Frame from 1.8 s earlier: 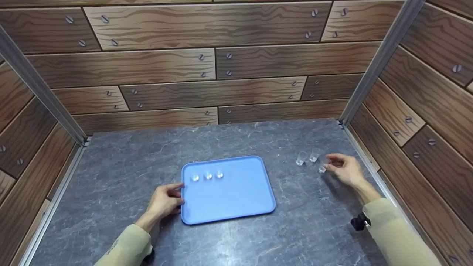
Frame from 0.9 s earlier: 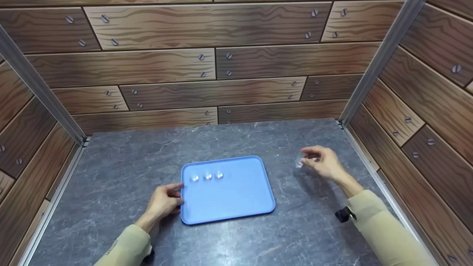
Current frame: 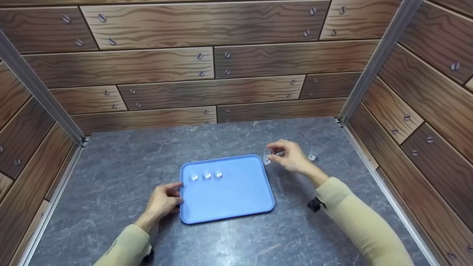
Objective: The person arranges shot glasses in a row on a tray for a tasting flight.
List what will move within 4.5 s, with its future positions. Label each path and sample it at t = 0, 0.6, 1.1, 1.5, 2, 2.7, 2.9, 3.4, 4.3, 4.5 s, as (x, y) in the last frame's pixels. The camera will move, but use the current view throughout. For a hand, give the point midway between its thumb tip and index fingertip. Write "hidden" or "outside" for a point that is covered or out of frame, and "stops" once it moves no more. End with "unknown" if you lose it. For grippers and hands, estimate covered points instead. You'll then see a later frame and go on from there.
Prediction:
clear shot glass: (267, 157) (250, 162) (233, 167) (231, 169) stops
right hand: (274, 156) (256, 159) (239, 165) (235, 168) (236, 168) (250, 162) (261, 159) (291, 153) (323, 152) (322, 153)

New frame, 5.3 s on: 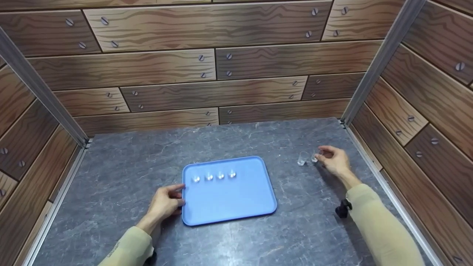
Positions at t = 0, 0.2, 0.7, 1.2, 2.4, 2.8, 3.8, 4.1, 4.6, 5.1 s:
clear shot glass: (316, 156) (317, 156) (320, 147) (300, 145) (257, 157) (248, 165) (244, 170) stops
right hand: (322, 155) (323, 155) (326, 146) (306, 144) (263, 157) (253, 163) (252, 167) (261, 163) (284, 153) (304, 154)

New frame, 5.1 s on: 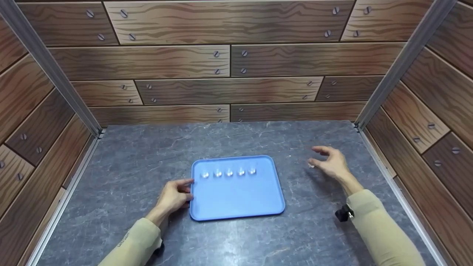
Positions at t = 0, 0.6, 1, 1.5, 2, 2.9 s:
clear shot glass: (312, 163) (313, 162) (313, 162) (310, 162) (296, 162) (269, 167)
right hand: (316, 157) (318, 160) (318, 160) (315, 160) (302, 160) (275, 164)

